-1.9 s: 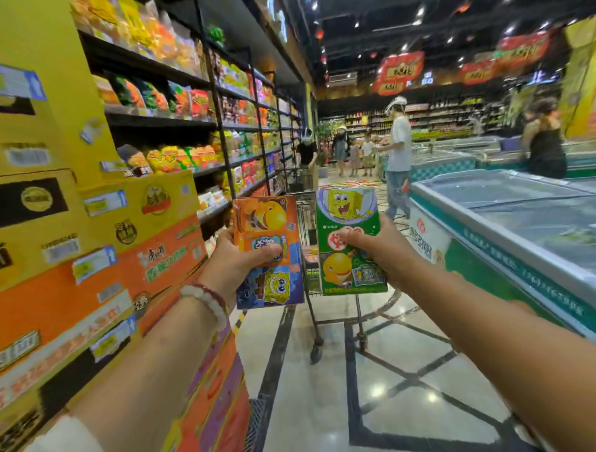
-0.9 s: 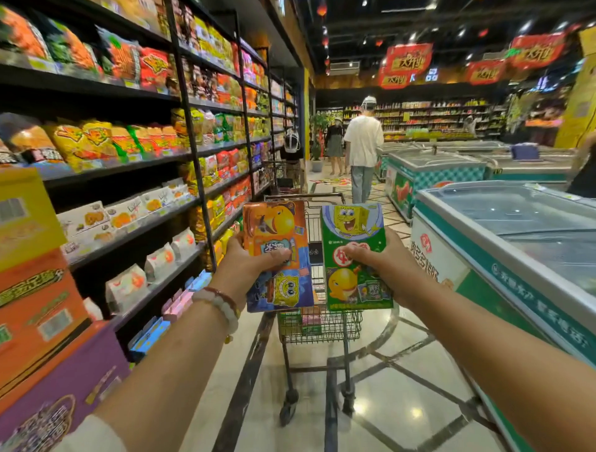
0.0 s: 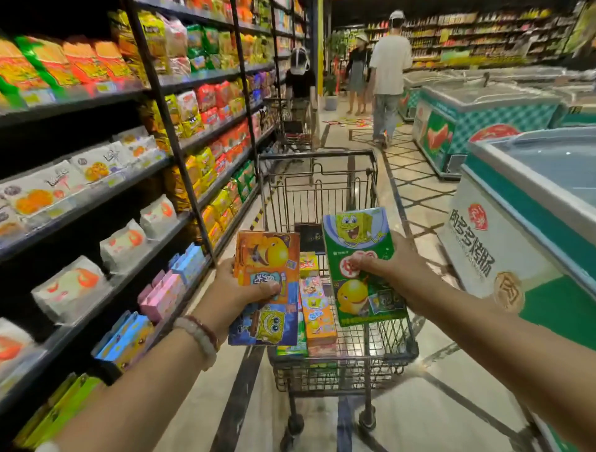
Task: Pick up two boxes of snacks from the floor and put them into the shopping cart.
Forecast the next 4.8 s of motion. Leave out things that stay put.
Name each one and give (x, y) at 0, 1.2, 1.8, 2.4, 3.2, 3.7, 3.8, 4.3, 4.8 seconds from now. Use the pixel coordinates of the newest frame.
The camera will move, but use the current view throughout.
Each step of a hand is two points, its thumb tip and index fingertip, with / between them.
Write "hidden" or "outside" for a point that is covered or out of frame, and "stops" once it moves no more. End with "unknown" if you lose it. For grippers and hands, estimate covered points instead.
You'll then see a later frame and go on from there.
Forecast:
orange and blue SpongeBob snack box: (265, 288) (292, 284) (285, 284) (287, 267) (287, 267) hidden hidden hidden hidden
green SpongeBob snack box: (363, 267) (318, 284) (311, 283) (309, 260) hidden hidden hidden hidden hidden
left hand: (282, 286)/(259, 261) (290, 277)/(283, 277) (295, 279)/(285, 272) (298, 239)/(299, 236) (165, 119)/(157, 105) unknown
right hand: (349, 259)/(358, 236) (309, 278)/(320, 284) (312, 278)/(317, 277) (315, 236)/(315, 232) (257, 125)/(235, 104) unknown

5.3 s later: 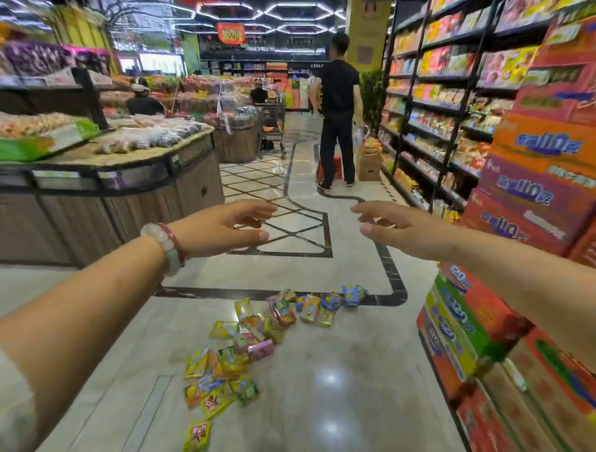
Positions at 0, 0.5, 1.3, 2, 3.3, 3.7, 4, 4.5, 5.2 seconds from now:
green and yellow SpongeBob snack box: (233, 359) (233, 359) (233, 359) (231, 358) (200, 181) (211, 93) (227, 86) (270, 80) (503, 86)
pink chocolate snack box: (261, 349) (261, 349) (261, 349) (254, 350) (241, 190) (255, 99) (271, 93) (329, 94) outside
left hand: (278, 229)/(283, 206) (259, 226)/(264, 214) (229, 342)/(222, 339) (235, 360)/(217, 361) (203, 189)/(196, 186) (216, 103)/(207, 92) (232, 96)/(227, 83) (273, 86)/(276, 77) (517, 96)/(528, 72)
right hand: (353, 219)/(344, 204) (297, 211)/(292, 208) (255, 330)/(251, 322) (255, 347)/(251, 340) (235, 182)/(237, 182) (252, 89)/(255, 87) (268, 80)/(273, 77) (321, 77)/(331, 74) outside

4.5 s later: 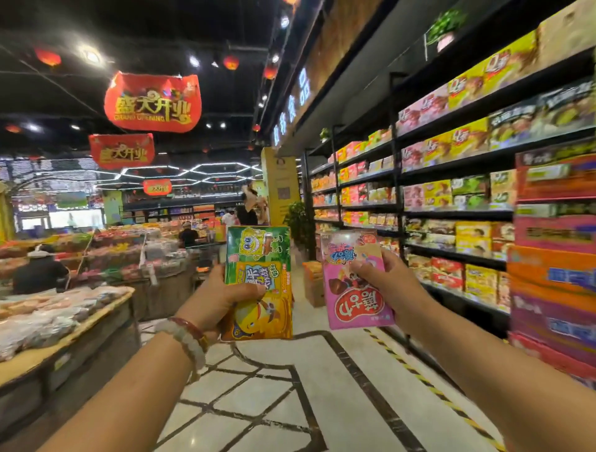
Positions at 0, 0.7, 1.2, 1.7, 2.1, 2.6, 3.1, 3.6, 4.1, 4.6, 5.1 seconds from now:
green and yellow SpongeBob snack box: (258, 282) outside hidden hidden hidden hidden hidden hidden hidden hidden hidden

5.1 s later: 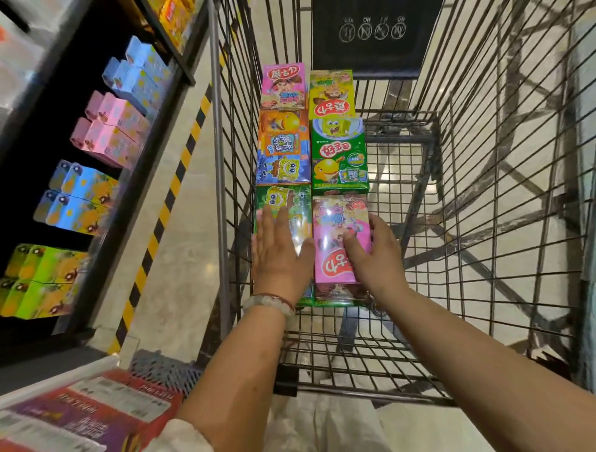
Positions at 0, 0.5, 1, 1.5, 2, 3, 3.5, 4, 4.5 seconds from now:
green and yellow SpongeBob snack box: (284, 238) (289, 264) hidden hidden hidden hidden hidden hidden hidden
left hand: (306, 234)/(281, 200) (310, 189)/(310, 159) unknown
right hand: (344, 228)/(358, 214) (378, 189)/(388, 167) unknown

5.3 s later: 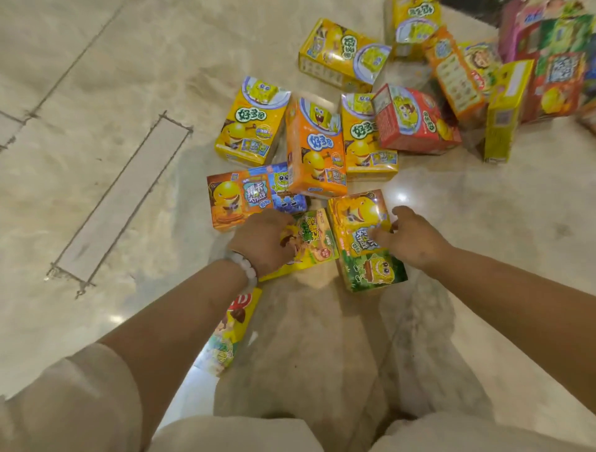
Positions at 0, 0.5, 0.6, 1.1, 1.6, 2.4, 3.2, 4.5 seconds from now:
yellow chocolate snack box: (298, 246) (303, 253) (303, 257) (301, 183) hidden hidden hidden hidden
green and yellow SpongeBob snack box: (367, 240) (369, 241) (371, 239) (427, 192) hidden hidden hidden hidden
left hand: (299, 239)/(291, 211) (312, 270)/(288, 210) (311, 270)/(287, 218) (330, 155)/(299, 151) unknown
right hand: (367, 226)/(387, 216) (358, 239)/(380, 225) (357, 238)/(377, 224) (418, 189)/(408, 162) unknown

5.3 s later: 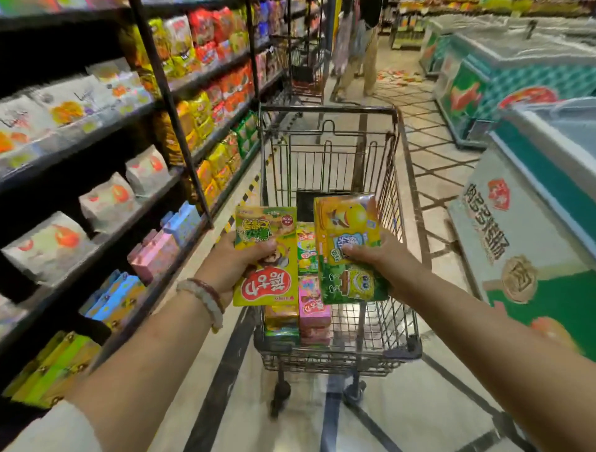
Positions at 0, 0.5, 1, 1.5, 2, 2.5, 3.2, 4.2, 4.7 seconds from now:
yellow chocolate snack box: (266, 256) (287, 218) (294, 226) (287, 238) (282, 228) (282, 219) stops
green and yellow SpongeBob snack box: (350, 248) (331, 210) (326, 229) (317, 243) (312, 235) (306, 221) stops
left hand: (278, 244)/(267, 233) (297, 207)/(287, 209) (299, 218)/(286, 215) (291, 239)/(287, 233) (295, 236)/(289, 228) (290, 232)/(284, 223) (304, 216)/(300, 207) outside outside
right hand: (340, 247)/(344, 231) (324, 208)/(328, 205) (320, 227)/(325, 224) (309, 233)/(322, 238) (310, 236)/(318, 229) (303, 229)/(314, 222) (308, 211)/(312, 207) outside outside

